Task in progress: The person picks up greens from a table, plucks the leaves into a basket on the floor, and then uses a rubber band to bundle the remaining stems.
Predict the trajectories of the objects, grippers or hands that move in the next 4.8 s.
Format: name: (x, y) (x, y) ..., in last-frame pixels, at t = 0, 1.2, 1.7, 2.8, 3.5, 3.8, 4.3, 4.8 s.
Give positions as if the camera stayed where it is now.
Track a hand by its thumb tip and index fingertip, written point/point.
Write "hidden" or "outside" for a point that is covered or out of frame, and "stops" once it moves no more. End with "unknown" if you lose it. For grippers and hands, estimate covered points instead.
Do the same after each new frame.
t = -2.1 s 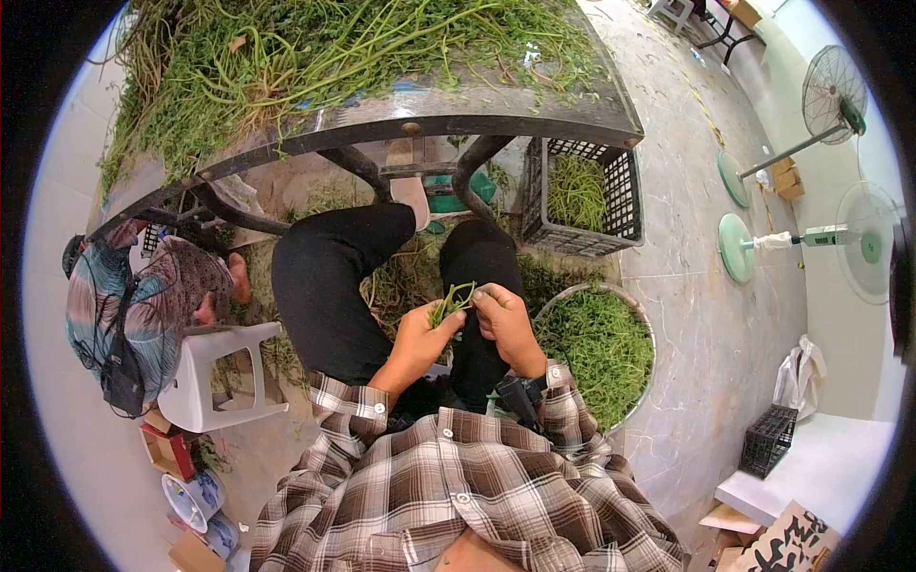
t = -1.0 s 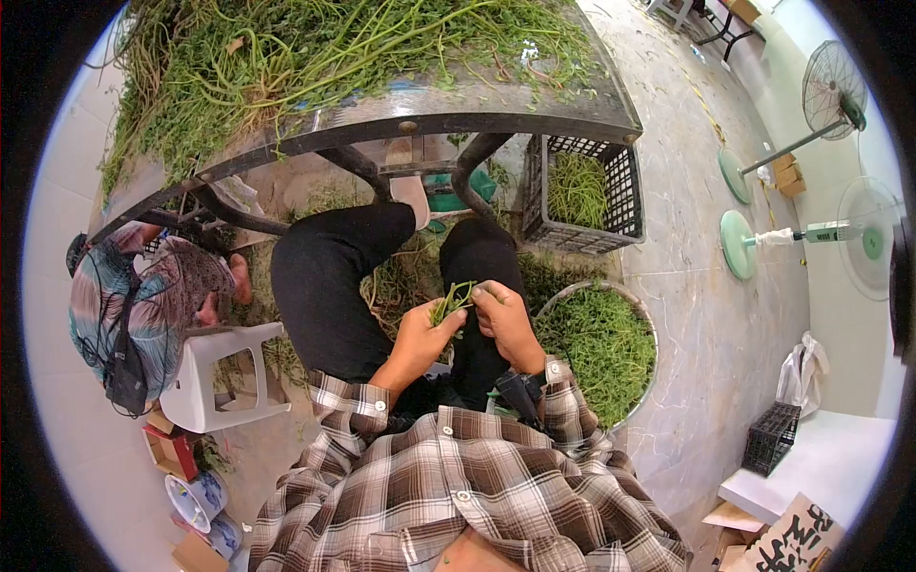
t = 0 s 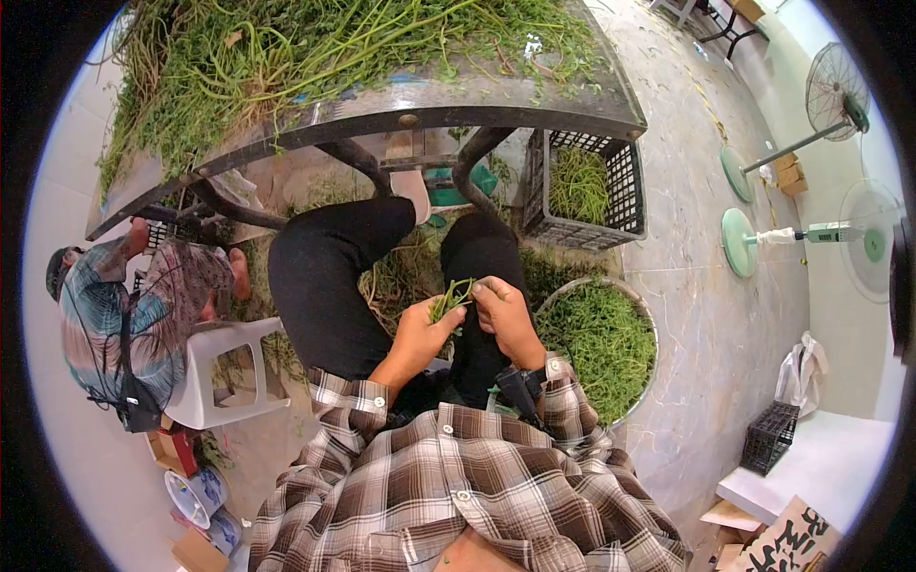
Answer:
right hand: (477, 285)/(474, 295) (470, 290)/(461, 292) (467, 292)/(456, 291) (464, 292)/(455, 298) (561, 277)/(546, 279) (629, 317)/(619, 318) (564, 299)/(548, 291) (456, 292)/(432, 297)

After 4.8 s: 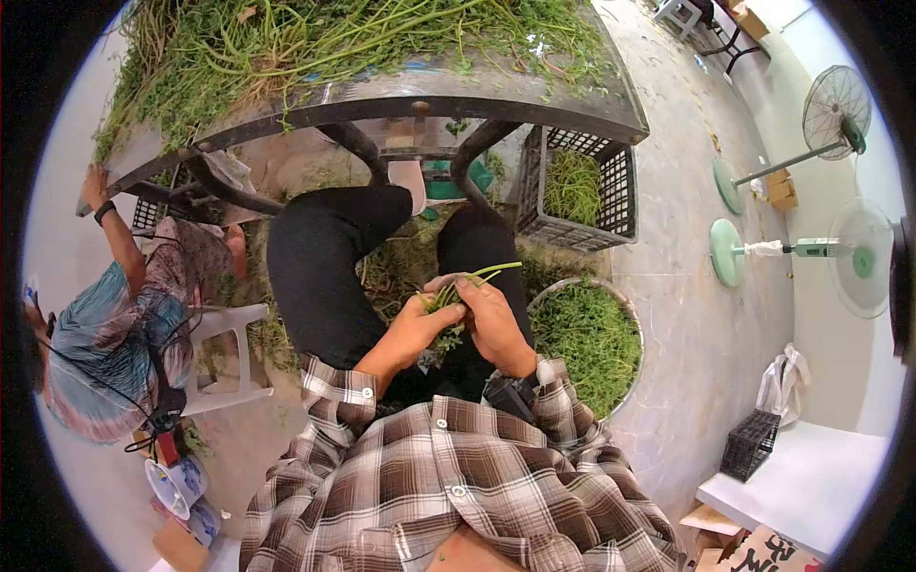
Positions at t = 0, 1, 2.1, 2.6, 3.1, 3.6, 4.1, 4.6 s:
small bunch of leafy green sprigs: (449, 293) (467, 287) (437, 306) (396, 266) (410, 268) (418, 264) (426, 274) (415, 266)
bare green stem: (495, 269) (499, 233) (502, 215) (492, 208) (473, 221) (452, 226) (447, 234) (435, 229)
left hand: (460, 306)/(467, 292) (476, 300)/(478, 315) (446, 308)/(445, 330) (410, 263)/(416, 285) (422, 264)/(431, 272) (430, 271)/(430, 274) (428, 284)/(427, 279) (421, 276)/(424, 272)
right hand: (459, 281)/(434, 285) (482, 244)/(478, 273) (505, 198)/(494, 213) (500, 178)/(491, 204) (476, 205)/(463, 222) (437, 235)/(423, 248) (436, 246)/(428, 266) (428, 232)/(418, 250)

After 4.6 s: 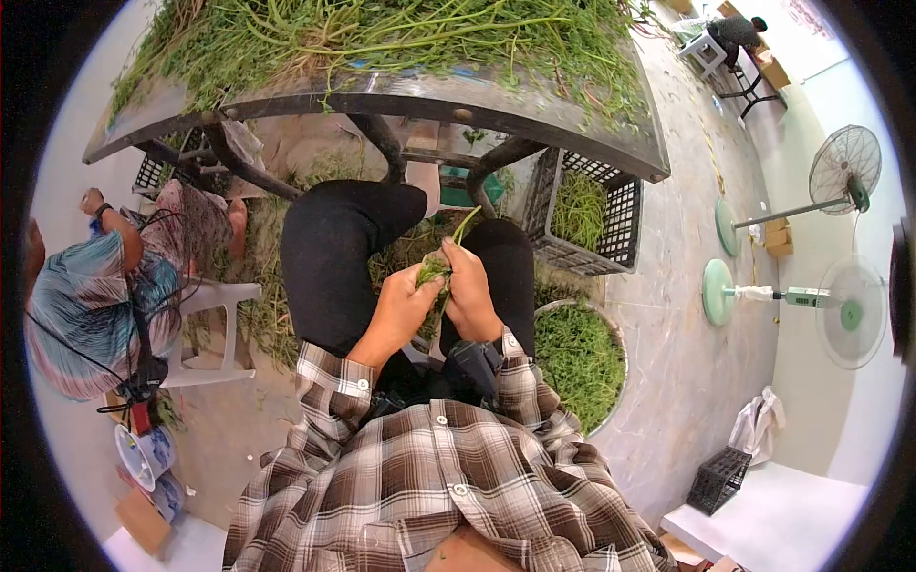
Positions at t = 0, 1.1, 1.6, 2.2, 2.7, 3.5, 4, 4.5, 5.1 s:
small bunch of leafy green sprigs: (434, 270) (433, 282) (420, 287) (416, 283) (411, 284) (417, 270) (429, 275) (469, 286) (604, 320)
bare green stem: (458, 236) (439, 270) (604, 226) (591, 273) (634, 230) hidden hidden hidden hidden
left hand: (439, 280)/(441, 277) (425, 295)/(427, 289) (426, 292)/(431, 308) (406, 255)/(418, 266) (397, 256)/(409, 264) (418, 267)/(428, 276) (426, 272)/(431, 278) (458, 291)/(461, 282) (461, 294)/(469, 282)
right hand: (450, 238)/(439, 254) (421, 283)/(417, 271) (583, 219)/(575, 227) (578, 267)/(569, 274) (647, 234)/(626, 229) (437, 283)/(425, 272) (429, 291)/(417, 284) (471, 290)/(458, 284) (599, 326)/(602, 315)

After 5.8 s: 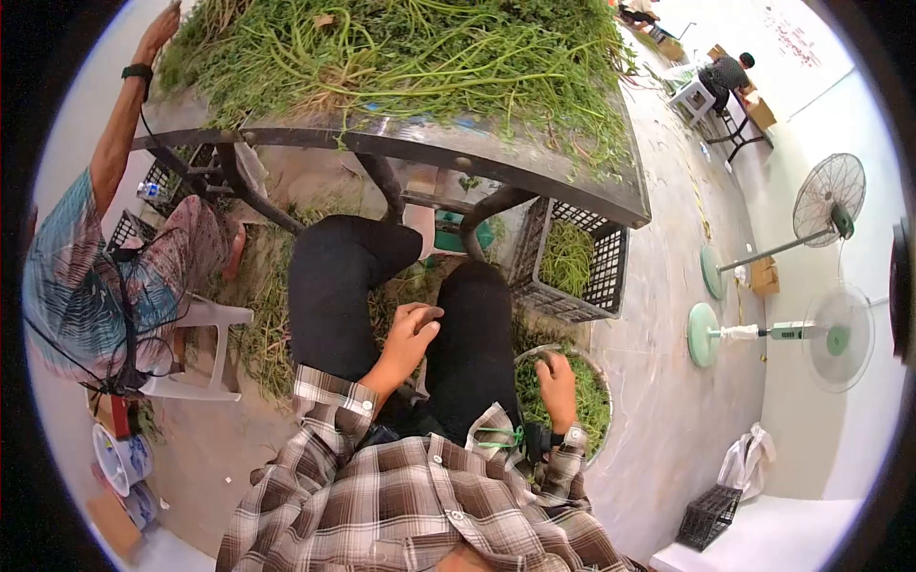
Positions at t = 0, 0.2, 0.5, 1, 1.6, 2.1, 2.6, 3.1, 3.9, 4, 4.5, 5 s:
long branching stalk of greens: (465, 86) (465, 86) (465, 86) (465, 86) (465, 86) (465, 86) (465, 86) (443, 70) outside outside (486, 51) (473, 38)
left hand: (434, 326)/(439, 314) (436, 326)/(441, 316) (439, 319)/(446, 311) (435, 239)/(445, 234) (450, 260)/(455, 255) (453, 263)/(459, 258) (459, 269)/(464, 265) (461, 272)/(468, 267) (465, 275)/(472, 273) (464, 274)/(471, 274) (362, 154)/(368, 134) (369, 75)/(371, 47)
right hand: (542, 364)/(544, 354) (537, 368)/(536, 361) (539, 360)/(538, 352) (555, 258)/(544, 250) (501, 90)/(498, 78) (470, 65)/(468, 56) (424, 66)/(430, 61) (385, 97)/(388, 88) outside outside outside outside

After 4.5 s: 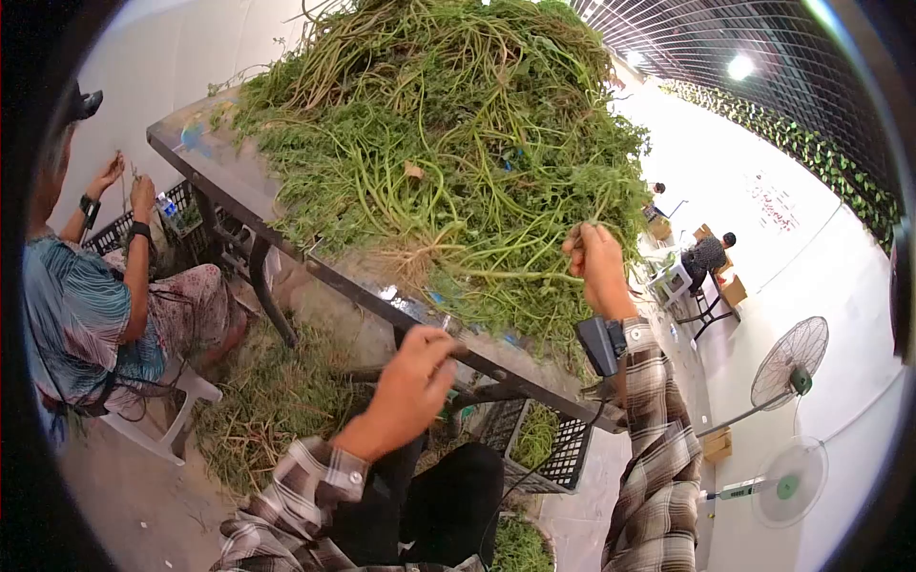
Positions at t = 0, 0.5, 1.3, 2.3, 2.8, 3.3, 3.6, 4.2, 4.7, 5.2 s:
long branching stalk of greens: (541, 269) (539, 256) (532, 260) (480, 174) (457, 184) (476, 191) (445, 195) (568, 190) (634, 244) (466, 386)
left hand: (453, 371)/(460, 353) (453, 272)/(465, 247) (456, 278)/(452, 260) (448, 278)/(448, 260) (448, 286)/(447, 269) (449, 288)/(445, 274) (450, 284)/(450, 269) (446, 276)/(438, 267) (459, 314)/(474, 291) (548, 478)/(590, 443)
right hand: (588, 224)/(575, 233) (589, 212)/(576, 220) (579, 218)/(572, 208) (461, 213)/(453, 225) (444, 240)/(445, 251) (458, 250)/(460, 262) (453, 264)/(460, 262) (594, 251)/(589, 266) (665, 348)/(655, 360) (575, 491)/(576, 483)

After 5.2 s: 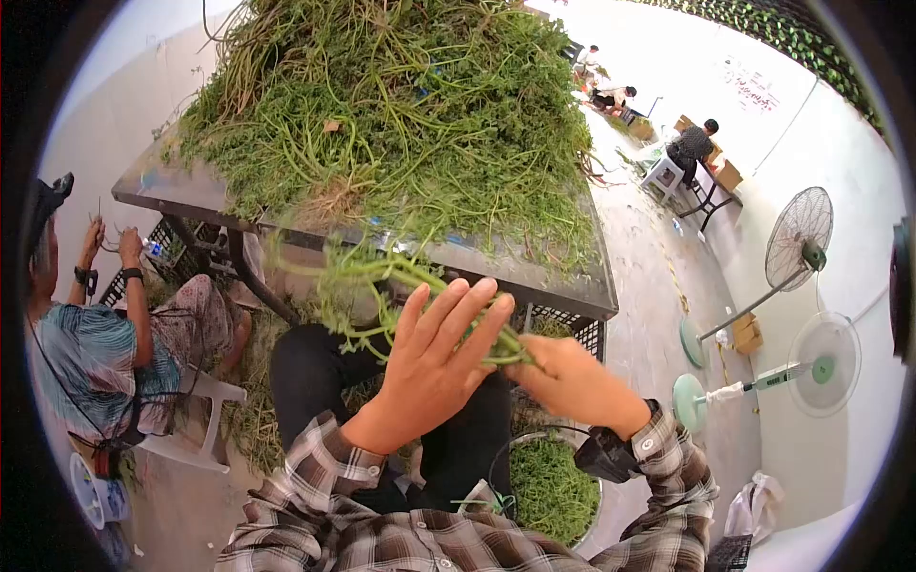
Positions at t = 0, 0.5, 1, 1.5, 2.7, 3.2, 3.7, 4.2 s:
long branching stalk of greens: (394, 286) (410, 369) (379, 370) (385, 374) (402, 385) (383, 381) (374, 390) (377, 384)
left hand: (484, 360)/(501, 304) (401, 314)/(415, 329) (342, 320)/(365, 329) (367, 335)/(390, 341) (412, 367)/(414, 369) (369, 336)/(381, 342) (344, 333)/(353, 357) (328, 327)/(341, 344)
right hand: (516, 371)/(521, 363) (525, 336)/(497, 352) (451, 381)/(440, 385) (401, 388)/(406, 366) (441, 353)/(437, 361) (434, 388)/(426, 392) (400, 420)/(410, 427) (463, 414)/(461, 432)

